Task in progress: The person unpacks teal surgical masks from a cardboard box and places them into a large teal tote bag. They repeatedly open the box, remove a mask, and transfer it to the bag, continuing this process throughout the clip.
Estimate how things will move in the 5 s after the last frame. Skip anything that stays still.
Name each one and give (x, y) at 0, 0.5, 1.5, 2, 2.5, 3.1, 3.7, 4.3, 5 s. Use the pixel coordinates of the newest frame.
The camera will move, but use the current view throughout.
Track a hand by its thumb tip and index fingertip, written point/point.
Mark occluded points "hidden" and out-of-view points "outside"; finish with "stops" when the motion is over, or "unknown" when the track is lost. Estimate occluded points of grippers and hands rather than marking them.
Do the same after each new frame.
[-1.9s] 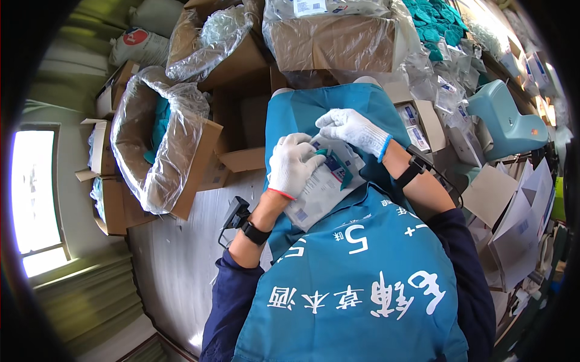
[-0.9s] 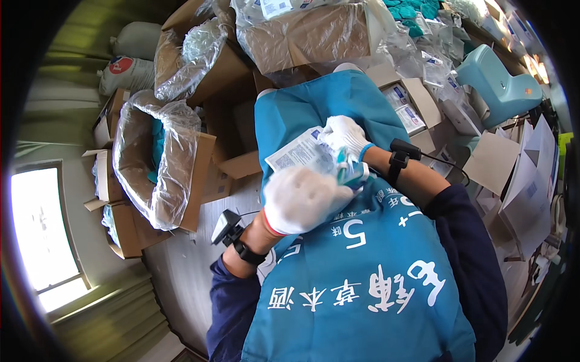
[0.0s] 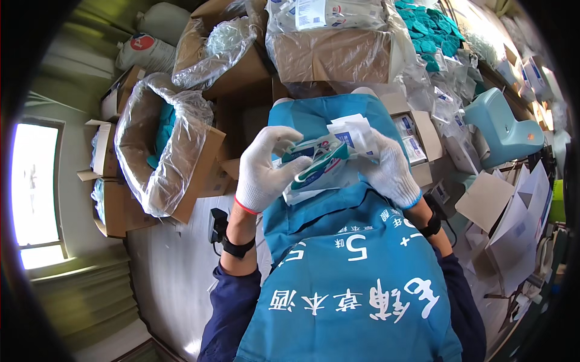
white plastic mask packet: (337, 154) (335, 156) (334, 159) (329, 159) outside hidden hidden hidden hidden
teal folded face masks: (319, 168) (313, 170) (288, 186) (236, 143) (263, 150) (281, 155) (298, 106) (293, 106) (306, 125)
bunch of white elastic straps: hidden hidden hidden hidden hidden hidden hidden (322, 159) (338, 70)
left hand: (304, 161)/(297, 135) (296, 159)/(298, 155) (304, 169)/(298, 153) (204, 138)/(208, 136) (231, 143)/(233, 142) (247, 136)/(258, 133) (265, 98)/(265, 95) (274, 106)/(278, 106) (323, 132)/(324, 125)
right hand: (356, 163)/(348, 139) (352, 169)/(345, 146) (355, 146)/(344, 140) (350, 158)/(343, 137) outside (357, 84)/(351, 87) (311, 133)/(304, 117) (313, 144)/(306, 142) (342, 57)/(337, 60)

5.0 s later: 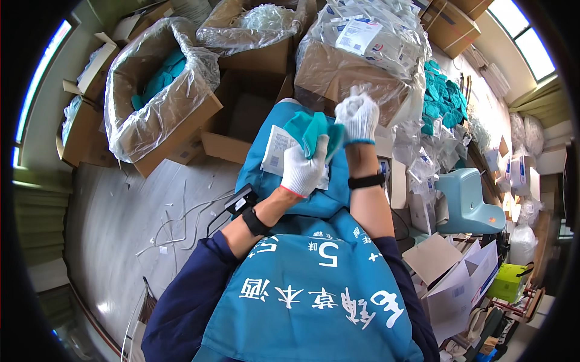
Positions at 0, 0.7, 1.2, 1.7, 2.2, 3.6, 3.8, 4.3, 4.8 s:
teal folded face masks: (314, 132) (325, 112) (291, 114) (296, 121) (292, 114) (306, 176) (228, 131) (164, 79) hidden
bunch of white elastic straps: (357, 98) (321, 174) (303, 170) (317, 172) (302, 166) (359, 96) (378, 128) (368, 156) (365, 157)
left hand: (327, 145)/(330, 139) (288, 128)/(328, 150) (277, 108)/(276, 102) (298, 116)/(298, 113) (272, 109)/(286, 109) (310, 174)/(314, 166) (228, 127)/(227, 117) (133, 88)/(139, 96) (156, 90)/(160, 87)
right hand: (366, 89)/(361, 90) (342, 130)/(335, 125) (298, 154)/(298, 163) (327, 134)/(333, 152) (286, 154)/(284, 139) (371, 88)/(367, 94) (392, 110)/(384, 117) (380, 135)/(371, 138) (393, 140)/(386, 149)

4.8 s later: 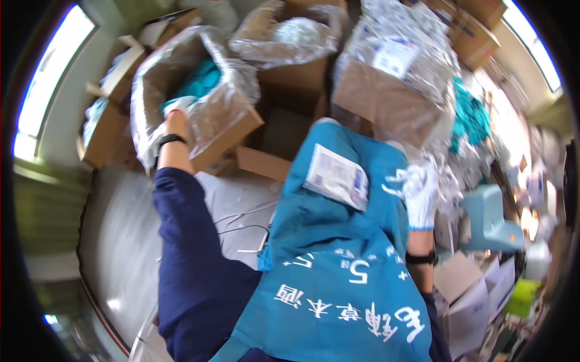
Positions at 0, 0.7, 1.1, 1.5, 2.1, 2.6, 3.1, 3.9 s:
bunch of white elastic straps: (403, 181) (416, 188) (419, 190) (417, 188) (416, 190) (424, 198) (419, 190) (421, 194)
left hand: (192, 99)/(196, 97) (387, 188)/(398, 164) (384, 178)/(382, 181) (389, 177)/(383, 188) (398, 208)/(389, 214) (378, 143)/(381, 156) (404, 191)/(398, 200) (393, 198)/(392, 208)
right hand: (429, 166)/(423, 174) (443, 160)/(443, 184) (447, 165)/(445, 187) (442, 164)/(441, 186) (438, 167)/(432, 166) (450, 166)/(437, 155) (441, 166)/(435, 160) (451, 174)/(446, 166)

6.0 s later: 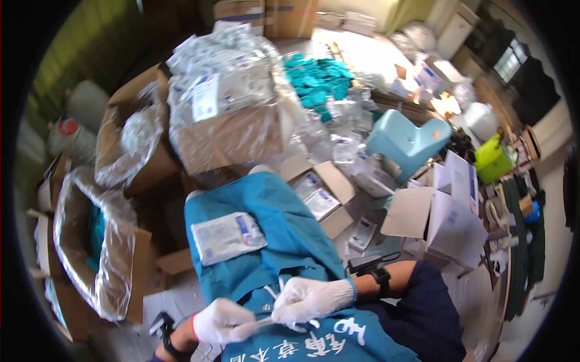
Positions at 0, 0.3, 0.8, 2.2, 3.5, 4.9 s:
bunch of white elastic straps: (283, 310) (298, 298) (274, 275) (288, 266) (300, 264) hidden
left hand: (253, 330)/(247, 332) (155, 297)/(144, 319) (272, 269)/(271, 267) (190, 270)/(201, 282) (166, 267)/(170, 270) (118, 142)/(106, 130)
right hand: (274, 318)/(284, 330) (285, 290)/(281, 304) (264, 259)/(274, 273) (292, 224)/(284, 237) (309, 227)/(315, 238) (277, 226)/(272, 231)

